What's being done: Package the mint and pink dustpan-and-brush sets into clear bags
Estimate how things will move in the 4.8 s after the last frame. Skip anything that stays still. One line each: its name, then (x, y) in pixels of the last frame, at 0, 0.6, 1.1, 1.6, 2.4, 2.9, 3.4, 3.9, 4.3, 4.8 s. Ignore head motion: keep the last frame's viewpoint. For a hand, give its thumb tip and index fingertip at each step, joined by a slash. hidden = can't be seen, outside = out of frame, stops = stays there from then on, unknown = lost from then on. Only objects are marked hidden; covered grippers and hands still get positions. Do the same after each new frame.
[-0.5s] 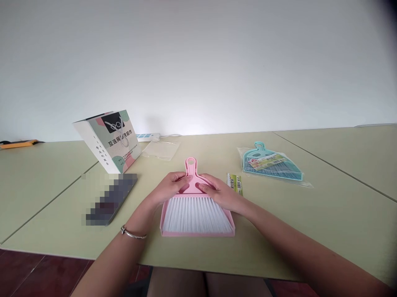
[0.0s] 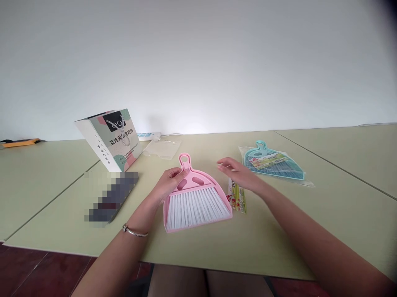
pink dustpan: (195, 197) (191, 192) (193, 186) (194, 186) (198, 177) (222, 159) (219, 169) (221, 172) (215, 172) (211, 167)
pink brush with white bristles: (194, 192) (189, 188) (191, 180) (191, 181) (195, 173) (220, 155) (215, 166) (217, 170) (212, 168) (209, 163)
colorful label card with white back: (237, 196) (238, 195) (202, 186) (200, 186) (201, 179) (226, 162) (222, 171) (223, 174) (218, 171) (215, 170)
clear plastic bag: (162, 148) (162, 148) (162, 148) (162, 148) (162, 148) (172, 150) (170, 160) (179, 160) (195, 152) (201, 154)
left hand: (191, 170)/(187, 179) (184, 165)/(182, 174) (184, 163)/(183, 169) (184, 164)/(184, 168) (172, 158)/(178, 162) (179, 161)/(176, 168) (192, 166)/(182, 173) (186, 165)/(187, 166) (190, 173)/(196, 170) (202, 179)/(202, 179)
right hand: (218, 168)/(216, 167) (231, 182)/(240, 178) (205, 178)/(210, 175) (204, 175)/(211, 167) (208, 172)/(209, 167) (232, 159)/(236, 155) (227, 163)/(227, 159) (227, 166)/(227, 162) (222, 166)/(220, 163) (218, 166)/(218, 163)

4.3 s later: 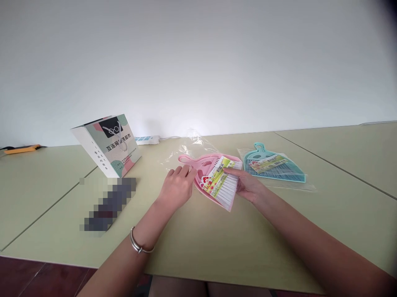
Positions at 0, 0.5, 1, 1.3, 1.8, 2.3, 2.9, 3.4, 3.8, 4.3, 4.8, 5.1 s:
pink dustpan: (214, 176) (210, 171) (212, 166) (211, 169) (193, 193) (213, 237) (217, 234) (222, 244) (223, 242) (219, 239) (200, 189) (188, 176)
pink brush with white bristles: (211, 172) (207, 167) (210, 162) (209, 165) (192, 187) (211, 227) (215, 226) (220, 234) (221, 232) (216, 229) (198, 184) (186, 172)
colorful label card with white back: (216, 176) (214, 174) (214, 171) (213, 173) (194, 195) (213, 229) (215, 227) (221, 238) (222, 236) (220, 237) (199, 186) (187, 174)
clear plastic bag: (192, 157) (198, 159) (208, 158) (205, 163) (192, 190) (215, 236) (220, 243) (225, 254) (226, 248) (222, 254) (201, 195) (189, 179)
left hand: (188, 178)/(194, 175) (199, 184)/(200, 184) (193, 168)/(194, 170) (206, 183)/(206, 184) (178, 207)/(181, 207) (188, 257)/(185, 276) (185, 265)/outside outside outside/(208, 291) (205, 221)/(197, 188) (191, 181)/(184, 165) (177, 167)/(166, 158)
right hand: (220, 170)/(218, 167) (216, 170)/(216, 167) (222, 169)/(225, 165) (220, 172)/(223, 168) (222, 193)/(234, 210) (234, 232)/(223, 223) (268, 267)/(273, 277) outside/(285, 262) (284, 287)/(268, 269) outside (220, 227)/(213, 218) (213, 186)/(206, 180)

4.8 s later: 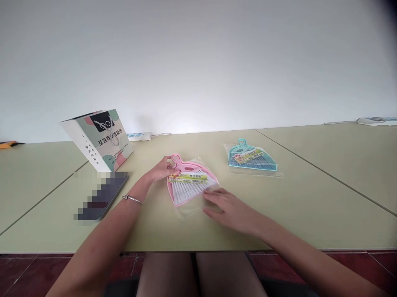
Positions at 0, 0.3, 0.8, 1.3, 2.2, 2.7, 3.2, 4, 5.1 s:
pink dustpan: (189, 181) (179, 169) (189, 161) (196, 163) (228, 135) (182, 164) (175, 169) (153, 189) (159, 175)
pink brush with white bristles: (188, 177) (177, 166) (187, 158) (193, 162) (227, 132) (184, 167) (180, 169) (194, 174) (193, 169)
colorful label card with white back: (189, 177) (178, 167) (190, 157) (196, 161) (223, 176) stops
clear plastic bag: (190, 185) (180, 171) (189, 160) (185, 157) (147, 151) stops
mint dustpan: (251, 158) (251, 158) (251, 158) (251, 158) (251, 158) (251, 158) (251, 158) (251, 158) (246, 142)
mint brush with blue bristles: (249, 156) (249, 156) (249, 156) (249, 156) (249, 156) (249, 156) (249, 156) (249, 156) (246, 140)
colorful label card: (248, 156) (248, 156) (248, 156) (248, 156) (248, 156) (248, 156) (248, 156) (248, 156) (245, 141)
clear plastic bag: (253, 161) (253, 161) (253, 161) (253, 161) (253, 161) (253, 161) (253, 161) (253, 161) (246, 144)
left hand: (181, 173)/(175, 159) (168, 160)/(158, 153) (176, 153)/(168, 161) (159, 145)/(162, 152) (169, 151)/(161, 140) (164, 145)/(178, 154) (175, 155)/(183, 156) (158, 168)/(154, 168) (159, 148)/(159, 148)
right hand: (206, 209)/(200, 203) (201, 177)/(195, 171) (201, 162)/(204, 159) (207, 161)/(206, 155) (236, 142)/(246, 141) (196, 162)/(201, 150) (191, 164)/(194, 163) (186, 171)/(192, 166) (260, 141)/(265, 144)

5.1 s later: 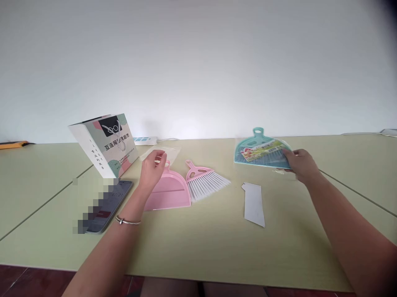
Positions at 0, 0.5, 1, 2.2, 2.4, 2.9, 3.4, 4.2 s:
mint dustpan: (262, 152) (199, 174) (202, 168) (228, 164) (217, 173) (211, 176) (213, 174) (170, 195)
mint brush with blue bristles: (262, 149) (197, 172) (199, 167) (225, 163) (213, 173) (208, 177) (208, 180) (213, 189)
colorful label card: (261, 150) (198, 174) (206, 170) (240, 151) (222, 164) (229, 163) stops
clear plastic bag: (264, 154) (203, 183) (204, 173) (160, 156) stops
left hand: (167, 154)/(167, 154) (181, 160)/(178, 165) (180, 159)/(174, 166) (188, 168)/(183, 150) (199, 172)/(197, 156) (195, 174)/(199, 162) (204, 186)/(209, 170) (172, 171)/(169, 175)
right hand: (278, 151)/(284, 155) (223, 156)/(229, 158) (213, 173)/(222, 175) (238, 161)/(246, 160) (227, 168)/(232, 167) (211, 181)/(211, 170) (208, 184)/(207, 178) (218, 179)/(217, 179)

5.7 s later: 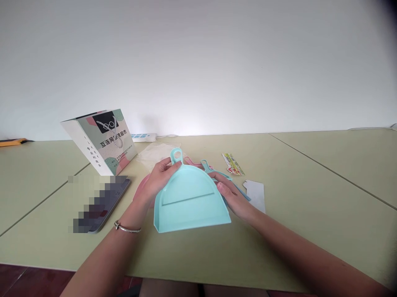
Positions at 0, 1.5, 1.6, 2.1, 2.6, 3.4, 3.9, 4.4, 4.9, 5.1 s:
colorful label card with white back: (255, 196) (255, 196) (255, 196) (255, 196) (255, 196) (255, 196) (255, 196) (255, 196) (257, 206) (248, 186)
mint dustpan: (189, 196) hidden (194, 170) (169, 155) (183, 167) (208, 189) (202, 201) (208, 190) (201, 183) (200, 183)
mint brush with blue bristles: (217, 175) (217, 175) (217, 175) (217, 181) (214, 184) (206, 184) (200, 194) (205, 185) (199, 180) (197, 179)
right hand: (211, 180)/(200, 183) (222, 179)/(224, 173) (222, 175)/(223, 174) (225, 166)/(226, 168) (225, 163)/(226, 166) (217, 168)/(218, 167) (207, 178)/(200, 173) (214, 170)/(208, 170) (251, 195)/(259, 190) (248, 174)/(255, 174)

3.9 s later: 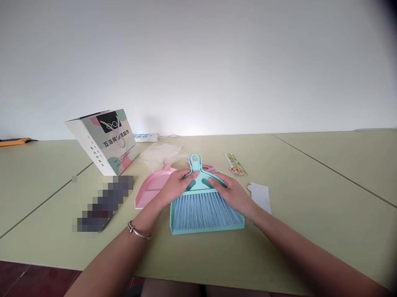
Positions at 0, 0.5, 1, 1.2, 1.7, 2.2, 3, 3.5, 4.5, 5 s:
colorful label card with white back: (261, 200) (261, 200) (259, 208) (250, 187) (195, 178) (207, 176) (214, 178) (225, 171) (216, 180) (215, 179)
mint dustpan: (204, 202) (210, 191) (203, 184) (202, 183) (196, 174) (197, 171) (208, 172) (221, 167) (208, 179) (208, 175)
mint brush with blue bristles: (202, 196) (208, 186) (202, 180) (200, 179) (195, 169) (195, 167) (206, 168) (219, 164) (205, 176) (206, 171)
clear plastic bag: (162, 153) (162, 153) (162, 153) (162, 153) (162, 153) (162, 153) (162, 153) (161, 155) (188, 151) (201, 164)
left hand: (201, 172)/(193, 185) (201, 178)/(203, 176) (195, 174)/(196, 169) (193, 172)/(193, 170) (187, 166)/(186, 162) (195, 170)/(189, 161) (205, 179)/(198, 166) (167, 163)/(161, 157) (182, 166)/(185, 168) (198, 178)/(203, 180)
right hand: (209, 178)/(202, 173) (216, 171)/(210, 171) (253, 196)/(262, 191) (250, 175)/(258, 175) (197, 210)/(194, 184) (195, 205)/(198, 177) (219, 170)/(218, 166) (226, 167)/(230, 161) (216, 174)/(215, 169) (215, 174)/(216, 170)

